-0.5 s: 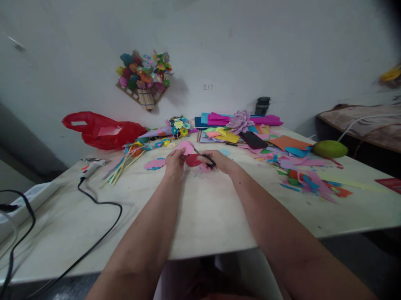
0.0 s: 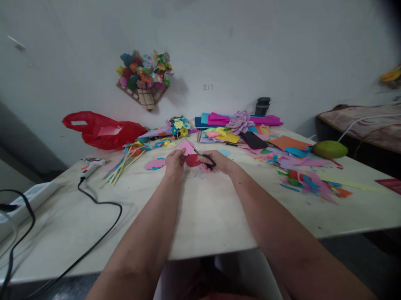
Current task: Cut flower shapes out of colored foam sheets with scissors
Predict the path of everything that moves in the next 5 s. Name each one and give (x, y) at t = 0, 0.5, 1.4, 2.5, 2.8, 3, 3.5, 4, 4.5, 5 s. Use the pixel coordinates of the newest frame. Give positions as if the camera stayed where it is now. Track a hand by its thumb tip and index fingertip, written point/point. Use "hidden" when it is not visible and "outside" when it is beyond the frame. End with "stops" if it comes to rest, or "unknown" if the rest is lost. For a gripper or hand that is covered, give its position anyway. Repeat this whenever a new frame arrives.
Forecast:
black-handled scissors: (202, 156) (208, 159) (217, 162) (216, 164) stops
pink foam flower cutout: (186, 148) (187, 148) (191, 157) stops
left hand: (186, 148)/(182, 152) (186, 149)/(181, 152) (189, 155)/(185, 154) (190, 158)/(188, 158) (190, 158)/(188, 158) stops
right hand: (197, 158)/(202, 163) (204, 157)/(205, 164) (214, 170)/(216, 170) (213, 172)/(216, 172) (213, 173)/(215, 171) (212, 172)/(215, 172) stops

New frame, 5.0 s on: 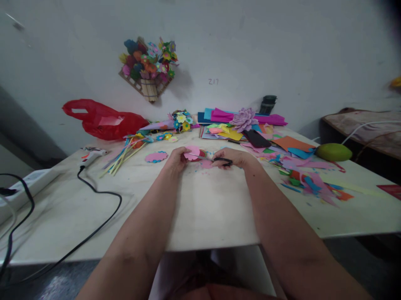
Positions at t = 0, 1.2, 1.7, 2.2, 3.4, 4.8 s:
black-handled scissors: (215, 160) (215, 159) (216, 159) (216, 161) (208, 165) (208, 165)
right hand: (210, 167)/(214, 167) (212, 167)/(217, 167) (212, 167)/(216, 167) (211, 168)/(216, 168) (199, 151)/(198, 152) (213, 149)/(212, 148)

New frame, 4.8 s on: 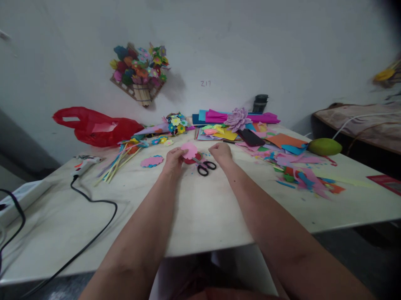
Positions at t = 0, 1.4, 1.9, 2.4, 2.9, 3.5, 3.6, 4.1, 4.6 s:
black-handled scissors: (204, 166) (204, 166) (204, 166) (204, 166) (200, 163) (203, 148) (202, 148) (199, 156) (198, 156)
pink foam flower cutout: (189, 151) (192, 150) (192, 150) (188, 148) (185, 146) (182, 143) stops
left hand: (188, 150)/(184, 154) (195, 155)/(192, 154) (195, 153)/(193, 153) (191, 151)/(188, 151) (188, 149)/(184, 151) (184, 146)/(182, 146) stops
right hand: (209, 151)/(208, 149) (192, 148)/(198, 152) (193, 147)/(198, 152) (204, 159)/(206, 158) (204, 167)/(201, 162) (199, 152)/(200, 150) (197, 151)/(200, 153) (195, 155)/(200, 162) (194, 154)/(196, 161)

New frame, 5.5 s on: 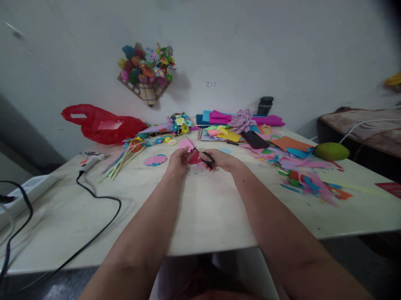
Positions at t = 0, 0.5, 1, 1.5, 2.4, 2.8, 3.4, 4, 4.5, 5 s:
black-handled scissors: (203, 156) (203, 155) (204, 156) (203, 155) (203, 156) (204, 157) (206, 157) (212, 145) stops
pink foam flower cutout: (186, 144) (186, 144) (187, 146) (187, 145) (187, 146) (187, 146) (186, 146) (194, 149) (197, 152) (192, 147)
left hand: (188, 148)/(186, 148) (188, 148)/(186, 147) (188, 149)/(187, 148) (191, 149)/(186, 149) (189, 149)/(185, 150) (189, 149)/(186, 150) (190, 148)/(186, 149) (196, 152)/(194, 152) (199, 155)/(196, 155) (192, 151)/(186, 152)
right hand: (197, 156)/(201, 161) (198, 155)/(202, 162) (198, 157)/(201, 161) (198, 157)/(198, 161) (197, 157)/(202, 162) (199, 155)/(201, 162) (201, 155)/(203, 162) (206, 150)/(209, 148) unknown

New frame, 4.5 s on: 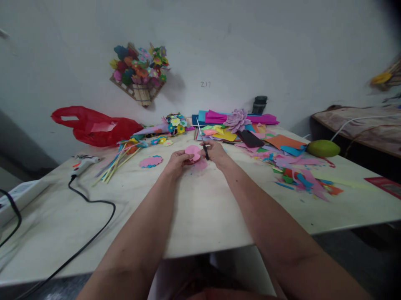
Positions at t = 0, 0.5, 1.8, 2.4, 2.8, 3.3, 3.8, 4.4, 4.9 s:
black-handled scissors: (208, 147) (207, 148) (208, 160) stops
pink foam flower cutout: (193, 152) (188, 148) (185, 149) stops
left hand: (195, 156)/(192, 155) (188, 152)/(182, 153) (183, 151)/(180, 151) (184, 151)/(181, 151) (183, 151)/(180, 150) (183, 151)/(181, 150) (183, 151)/(181, 151) stops

